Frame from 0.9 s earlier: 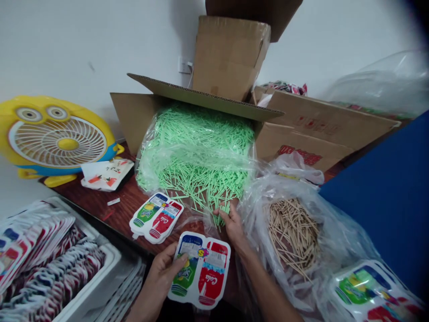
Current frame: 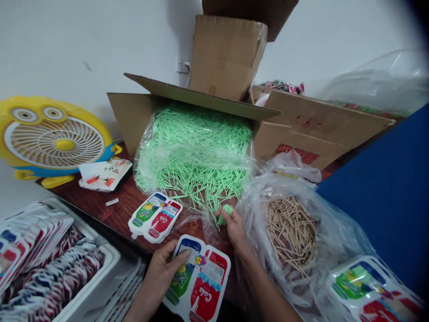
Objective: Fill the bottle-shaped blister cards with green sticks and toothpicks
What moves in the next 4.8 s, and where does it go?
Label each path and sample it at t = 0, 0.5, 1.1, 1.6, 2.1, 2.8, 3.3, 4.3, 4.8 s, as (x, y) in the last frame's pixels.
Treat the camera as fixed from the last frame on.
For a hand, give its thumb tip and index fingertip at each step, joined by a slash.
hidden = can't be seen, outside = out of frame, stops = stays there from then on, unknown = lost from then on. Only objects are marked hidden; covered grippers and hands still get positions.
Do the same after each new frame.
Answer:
bottle-shaped cola and lemon pouch: (197, 280) (208, 285) (220, 302) (222, 309) (222, 311) (222, 311) (223, 308) (222, 304) (222, 282)
bunch of green sticks: (225, 214) (230, 213) (230, 227) (233, 233) (234, 237) (233, 237) (234, 242) (240, 248) (236, 232)
left hand: (192, 251)/(192, 252) (206, 251)/(208, 257) (218, 264)/(216, 278) (218, 269)/(214, 287) (219, 273)/(213, 289) (219, 274)/(215, 289) (220, 271)/(220, 283) (221, 264)/(221, 271) (221, 249)/(222, 253)
right hand: (222, 210)/(221, 212) (232, 205)/(233, 203) (233, 218)/(234, 216) (233, 221)/(237, 220) (235, 222)/(238, 224) (235, 224)/(239, 224) (238, 229)/(233, 226) (238, 241)/(236, 237) (229, 237)/(226, 233)

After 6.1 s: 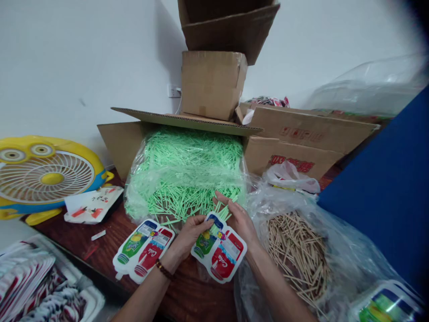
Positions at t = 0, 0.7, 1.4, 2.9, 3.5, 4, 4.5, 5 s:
bottle-shaped cola and lemon pouch: (219, 247) (219, 248) (218, 244) (232, 270) (231, 286) (234, 296) (231, 303) (233, 313)
left hand: (215, 221)/(215, 226) (212, 219)/(214, 225) (212, 218)/(214, 224) (229, 262)/(231, 250) (228, 275)/(228, 269) (230, 284)/(229, 283) (223, 286)/(228, 284) (237, 308)/(230, 277)
right hand: (229, 201)/(221, 197) (227, 205)/(220, 200) (220, 219)/(211, 205) (235, 242)/(236, 251) (248, 265)/(251, 272) (249, 277)/(251, 280) (246, 277)/(248, 279) (244, 284)/(247, 289)

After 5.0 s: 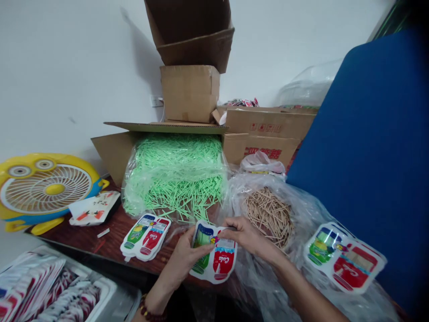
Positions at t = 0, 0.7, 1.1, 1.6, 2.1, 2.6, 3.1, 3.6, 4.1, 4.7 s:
bottle-shaped cola and lemon pouch: (213, 251) (223, 279) (232, 281) (219, 279) (216, 280) (215, 280) stops
left hand: (214, 246)/(212, 232) (228, 265)/(226, 269) (238, 268)/(231, 277) (224, 265)/(220, 273) (221, 265)/(218, 272) (221, 265)/(217, 273) (218, 265)/(214, 274) (217, 266)/(212, 274) (215, 266)/(211, 273) (218, 266)/(214, 273)
right hand: (220, 234)/(224, 238) (227, 257)/(234, 268) (270, 229)/(270, 234) (261, 236)/(261, 230) (264, 223)/(263, 226) (280, 208)/(275, 205) (270, 217)/(268, 217) (264, 219)/(261, 220) (262, 222)/(257, 221) (264, 222)/(262, 221)

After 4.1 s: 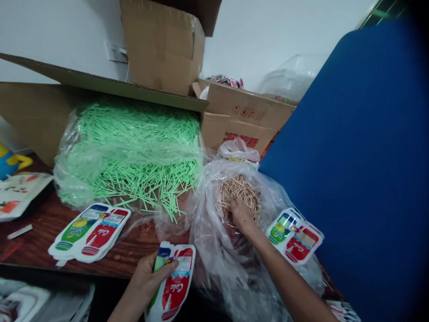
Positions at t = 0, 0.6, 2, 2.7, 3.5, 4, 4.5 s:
bottle-shaped cola and lemon pouch: (173, 279) (175, 280) (181, 280) (221, 259) (226, 239) (229, 229) (221, 225)
bunch of brown toothpicks: hidden (235, 221) (241, 214) (247, 221) (243, 218) (240, 220) (230, 216)
left hand: (179, 261)/(174, 269) (183, 262)/(178, 269) (190, 260)/(187, 267) (231, 245)/(232, 247) (236, 228)/(233, 226) (236, 218)/(233, 218) (227, 214)/(225, 214)
right hand: (233, 209)/(228, 208) (236, 210)/(233, 208) (246, 201)/(242, 203) (253, 208)/(248, 209) (244, 212)/(234, 207) (249, 204)/(239, 200) (243, 207)/(236, 201)

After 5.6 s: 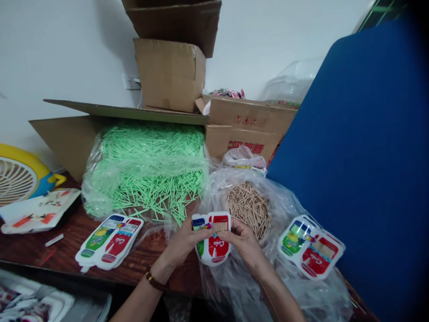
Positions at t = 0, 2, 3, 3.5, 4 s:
bottle-shaped cola and lemon pouch: (212, 237) outside stops
left hand: (217, 231)/(215, 229) (107, 230)/(102, 227) (107, 227)/(102, 225) unknown
right hand: (220, 233)/(219, 226) (244, 230)/(242, 223) (179, 216)/(180, 214) (181, 208)/(180, 212) unknown

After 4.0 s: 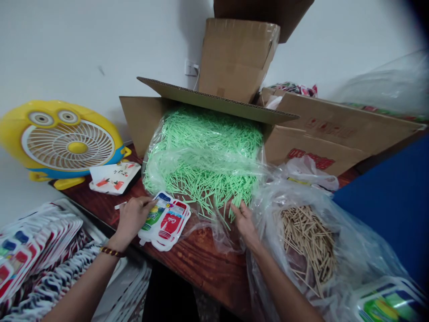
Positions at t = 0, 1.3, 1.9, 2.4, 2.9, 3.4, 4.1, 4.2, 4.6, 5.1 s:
bottle-shaped cola and lemon pouch: (164, 220) (193, 276) (201, 296) (208, 294) (223, 309) outside outside outside outside outside
bunch of green sticks: hidden (234, 212) (235, 213) (234, 215) (247, 244) (260, 271) (267, 288) (266, 284) (271, 270) (270, 273)
left hand: (156, 202)/(156, 207) (187, 243)/(186, 243) (197, 267)/(190, 276) (204, 266)/(198, 276) (217, 278)/(212, 295) (237, 309)/outside (239, 319)/outside (238, 317)/outside (237, 308)/outside (239, 297)/(229, 319)

